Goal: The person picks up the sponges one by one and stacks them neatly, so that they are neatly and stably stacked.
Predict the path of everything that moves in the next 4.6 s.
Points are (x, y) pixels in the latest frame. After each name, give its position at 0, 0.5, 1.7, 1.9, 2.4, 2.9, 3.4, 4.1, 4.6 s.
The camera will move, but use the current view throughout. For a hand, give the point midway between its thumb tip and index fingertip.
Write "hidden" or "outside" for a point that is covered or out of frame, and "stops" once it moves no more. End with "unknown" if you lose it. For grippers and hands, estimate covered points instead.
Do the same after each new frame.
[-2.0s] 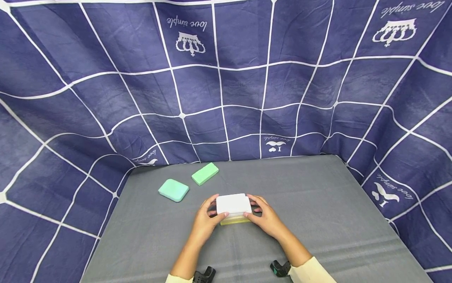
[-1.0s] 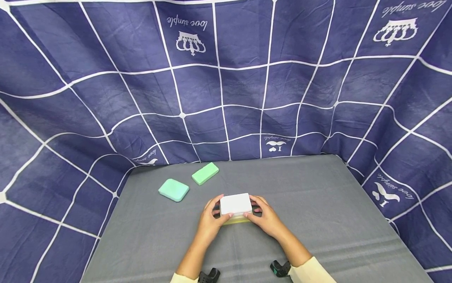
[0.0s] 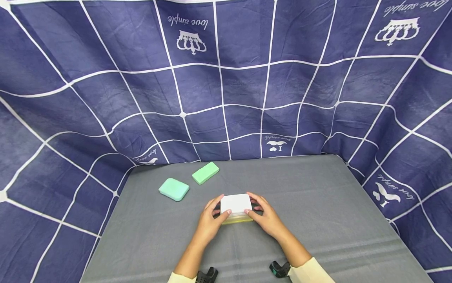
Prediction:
left hand: (224, 206) (223, 204) (174, 184) (168, 183) (160, 184) (158, 189) (160, 191) stops

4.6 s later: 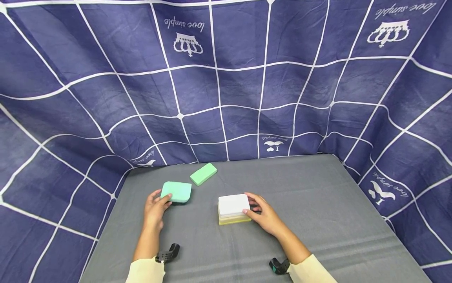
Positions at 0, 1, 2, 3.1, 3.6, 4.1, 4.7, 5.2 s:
mint sponge with dark teal scouring side: (177, 192) (197, 189) (218, 194) (232, 199) stops
left hand: (160, 194) (181, 194) (202, 198) (217, 199) (216, 203) (218, 204) (218, 205) (219, 201)

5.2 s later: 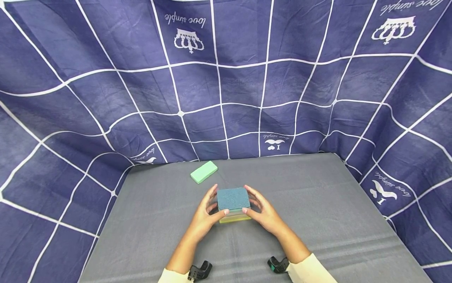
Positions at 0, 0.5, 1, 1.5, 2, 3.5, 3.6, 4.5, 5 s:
left hand: (219, 200) (220, 201) (220, 202) (221, 201) (220, 199) (191, 180) stops

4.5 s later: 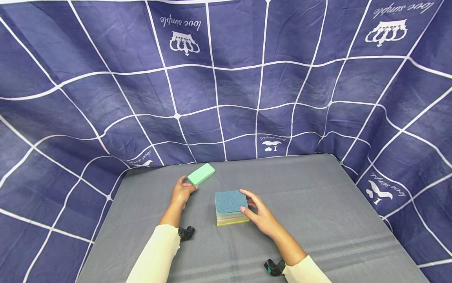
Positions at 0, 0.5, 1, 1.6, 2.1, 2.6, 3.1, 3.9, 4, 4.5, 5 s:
light green rectangular sponge: (201, 175) (201, 174) (202, 174) (202, 175) (204, 174) (210, 173) (216, 178) (227, 195) (228, 196) stops
left hand: (186, 183) (187, 182) (187, 183) (189, 184) (189, 181) (194, 179) (199, 184) (208, 199) (209, 201) (210, 203) (212, 204)

